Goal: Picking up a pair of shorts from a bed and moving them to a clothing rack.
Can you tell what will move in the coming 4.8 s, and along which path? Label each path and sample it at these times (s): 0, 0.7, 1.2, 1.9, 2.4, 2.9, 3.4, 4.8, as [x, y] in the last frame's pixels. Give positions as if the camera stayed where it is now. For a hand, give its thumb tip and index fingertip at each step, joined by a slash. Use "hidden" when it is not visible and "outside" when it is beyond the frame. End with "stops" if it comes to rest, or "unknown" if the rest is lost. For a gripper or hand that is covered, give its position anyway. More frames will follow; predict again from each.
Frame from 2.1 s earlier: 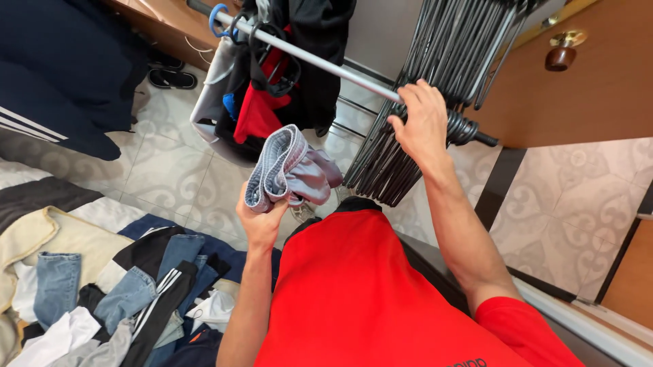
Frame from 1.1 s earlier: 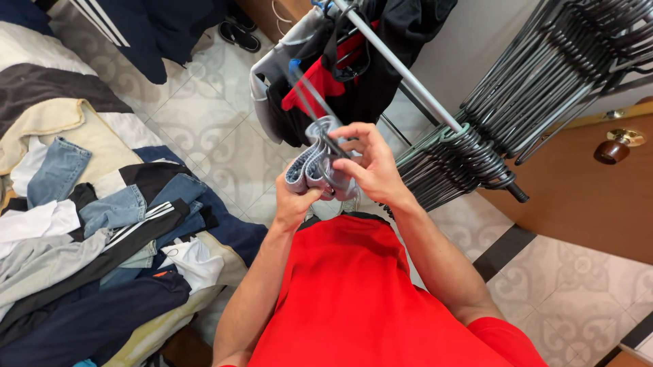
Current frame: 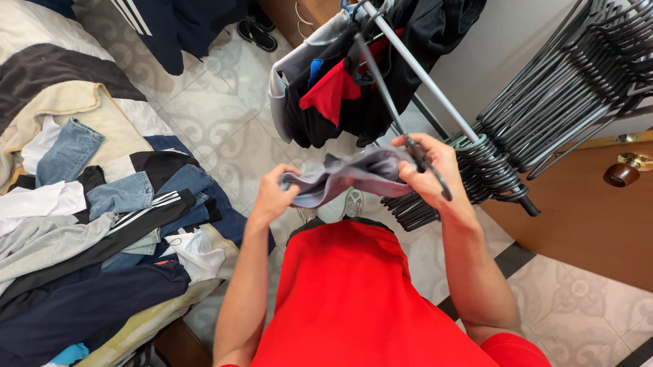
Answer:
light gray-lavender shorts: [347, 178] [335, 200] [324, 184] [312, 180] [304, 187] [312, 187] [280, 185] [330, 177]
black plastic hanger: [396, 117] [350, 187] [342, 183] [343, 146] [311, 151] [316, 177] [319, 172] [336, 162]
left hand: [295, 183]/[298, 175] [283, 158]/[284, 156] [344, 208]/[344, 176] [309, 185]/[291, 179] [259, 188]/[250, 183] [299, 198]/[289, 193] [197, 166]/[201, 175] [301, 199]/[296, 178]
right hand: [403, 165]/[397, 146] [400, 201]/[375, 189] [371, 192]/[365, 192] [385, 154]/[386, 140] [378, 184]/[377, 178] [351, 187]/[346, 167] [357, 175]/[365, 170] [366, 165]/[358, 156]

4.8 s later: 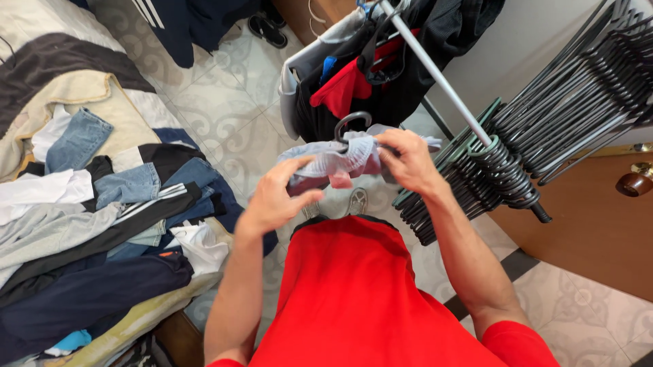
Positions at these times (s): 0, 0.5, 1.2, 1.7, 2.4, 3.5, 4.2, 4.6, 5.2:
light gray-lavender shorts: [342, 163] [333, 166] [347, 166] [341, 162] [310, 171] [328, 162] [378, 146] [412, 132] [386, 85]
black plastic hanger: [349, 148] [359, 151] [345, 144] [331, 155] [323, 174] [332, 154] [376, 120] [421, 121] [368, 54]
left hand: [311, 183]/[308, 161] [305, 165]/[302, 168] [318, 179]/[305, 175] [271, 187]/[267, 177] [305, 188]/[298, 180] [297, 173]/[293, 163] [329, 163]/[329, 155] [386, 148]/[388, 138] [327, 85]/[325, 83]
right hand: [378, 154]/[372, 144] [387, 155]/[378, 145] [388, 153]/[380, 142] [437, 128]/[438, 127] [361, 176]/[366, 167] [367, 162]/[361, 146] [460, 137]/[487, 112] [452, 151]/[472, 147] [452, 159]/[471, 151]

